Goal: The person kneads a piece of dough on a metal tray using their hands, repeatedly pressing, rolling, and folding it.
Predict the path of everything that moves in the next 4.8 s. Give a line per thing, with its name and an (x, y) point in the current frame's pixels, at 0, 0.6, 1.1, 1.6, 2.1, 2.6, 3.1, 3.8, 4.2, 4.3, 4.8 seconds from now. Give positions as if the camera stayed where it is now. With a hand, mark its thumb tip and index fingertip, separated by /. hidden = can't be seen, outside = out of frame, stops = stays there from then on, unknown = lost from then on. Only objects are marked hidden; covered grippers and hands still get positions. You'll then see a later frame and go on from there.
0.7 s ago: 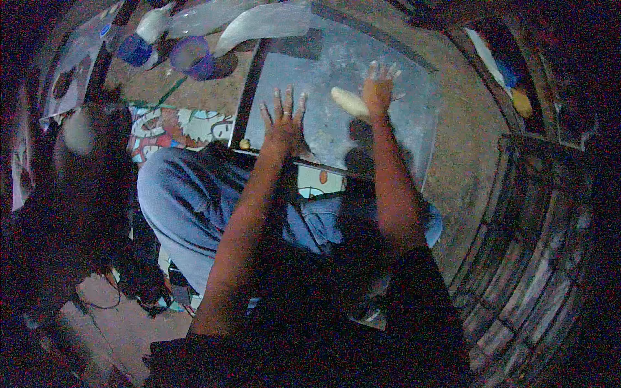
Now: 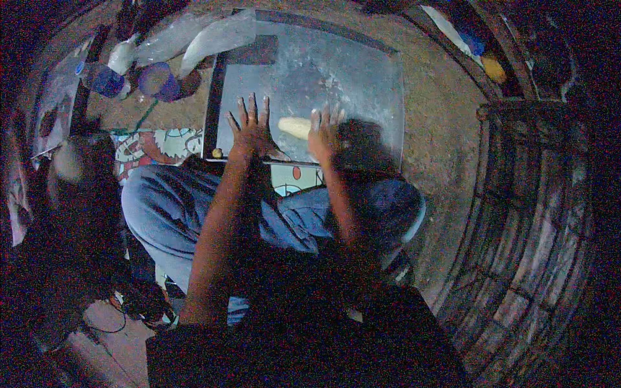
pale elongated piece of dough: (303, 128) (308, 116) (308, 114) (303, 112) (315, 98) (301, 112) (307, 90) (319, 114) (326, 98) (323, 108) (309, 116)
left hand: (283, 156)/(265, 96) (283, 159)/(263, 98) (279, 152)/(266, 101) (281, 152)/(267, 99) (285, 151)/(273, 102) (284, 146)/(273, 99) (285, 131)/(271, 95) (268, 119)/(257, 96) (271, 121)/(260, 96) (270, 121)/(259, 95) (280, 146)/(254, 97)
right hand: (311, 127)/(316, 109) (312, 105)/(324, 93) (314, 89)/(330, 76) (311, 113)/(324, 102) (330, 62)/(344, 56) (306, 116)/(309, 98) (297, 58)/(305, 50) (277, 91)/(293, 72) (279, 84)/(285, 68) (278, 105)/(279, 89) (306, 99)/(315, 78)

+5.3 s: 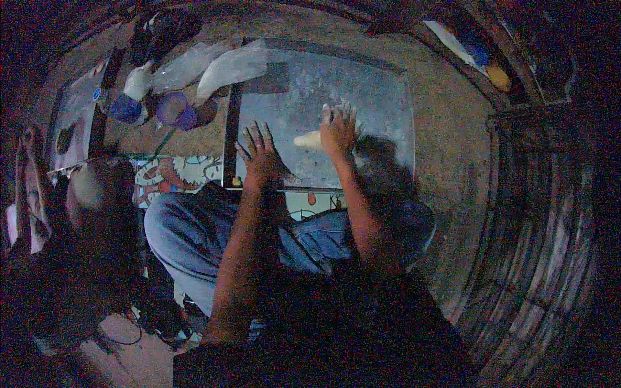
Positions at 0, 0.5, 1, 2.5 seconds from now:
pale elongated piece of dough: (318, 141) (309, 159) (306, 127) (309, 106)
right hand: (317, 117)/(330, 107) (310, 165)/(318, 140) (312, 127)/(329, 104) (320, 94)/(329, 81)

